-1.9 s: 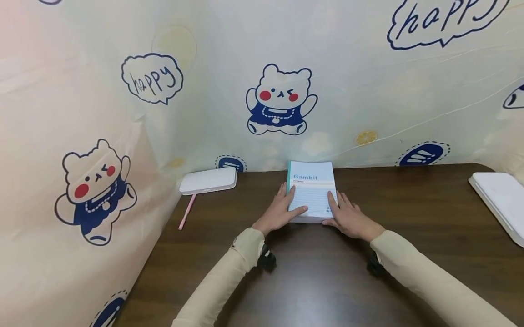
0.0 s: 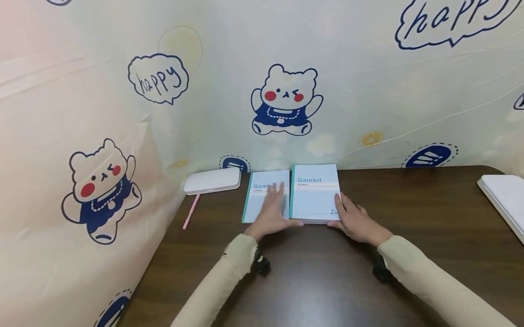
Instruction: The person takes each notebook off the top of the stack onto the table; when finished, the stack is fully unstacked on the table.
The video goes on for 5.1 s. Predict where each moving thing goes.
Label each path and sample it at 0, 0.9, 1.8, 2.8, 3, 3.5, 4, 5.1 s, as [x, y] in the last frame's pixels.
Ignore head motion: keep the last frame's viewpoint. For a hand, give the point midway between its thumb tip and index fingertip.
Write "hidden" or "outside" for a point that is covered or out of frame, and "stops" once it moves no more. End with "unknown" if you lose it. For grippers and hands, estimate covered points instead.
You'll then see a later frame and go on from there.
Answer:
blue Gambit notebook: [315, 192] [319, 191] [380, 182] [372, 193] stops
cream Gambit notebook: hidden hidden [318, 192] [318, 192] [318, 192] [318, 191] [319, 191] [438, 190]
left hand: [283, 202] [296, 205] unknown
right hand: [325, 209] [327, 188] [391, 179] unknown

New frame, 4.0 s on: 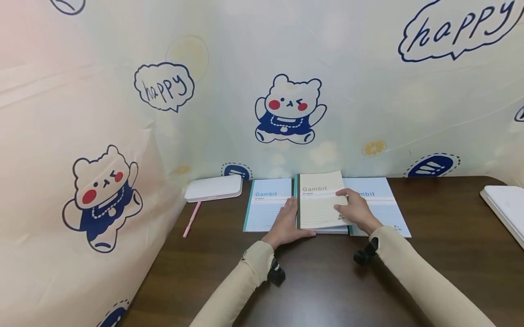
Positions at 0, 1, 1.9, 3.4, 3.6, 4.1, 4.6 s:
cream Gambit notebook: [322, 199] [442, 200] [433, 204] stops
blue Gambit notebook: hidden [320, 201] [320, 201] [320, 198] [320, 199] [280, 213] [265, 278]
right hand: [330, 199] [453, 200] [421, 198] [329, 217] stops

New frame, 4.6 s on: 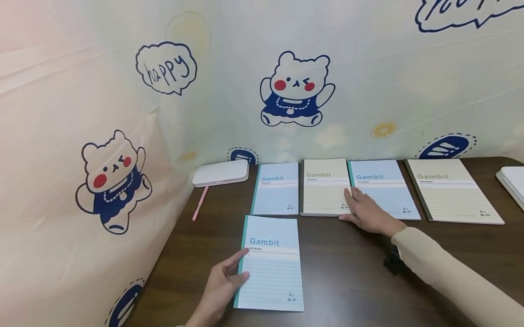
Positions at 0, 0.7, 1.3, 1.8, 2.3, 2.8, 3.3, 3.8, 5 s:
cream Gambit notebook: [326, 186] [326, 186] [326, 186] [326, 186] [326, 185] [329, 184] [356, 187] [342, 267] [337, 264]
left hand: [240, 260] [248, 267] [303, 201] stops
right hand: [336, 203] [336, 203] [336, 203] [334, 200] [334, 198] [337, 183] [369, 189] [355, 269] [328, 194]

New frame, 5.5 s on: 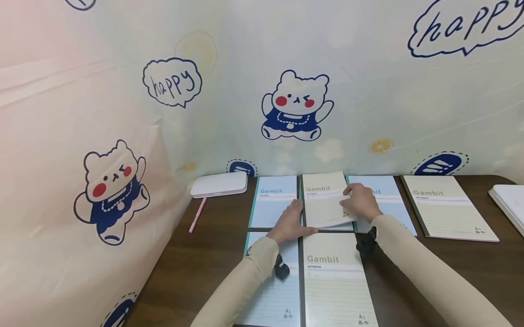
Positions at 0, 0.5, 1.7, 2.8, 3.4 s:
cream Gambit notebook: [326, 199] [342, 194] hidden [404, 284] [404, 284]
right hand: [335, 199] [351, 193] unknown

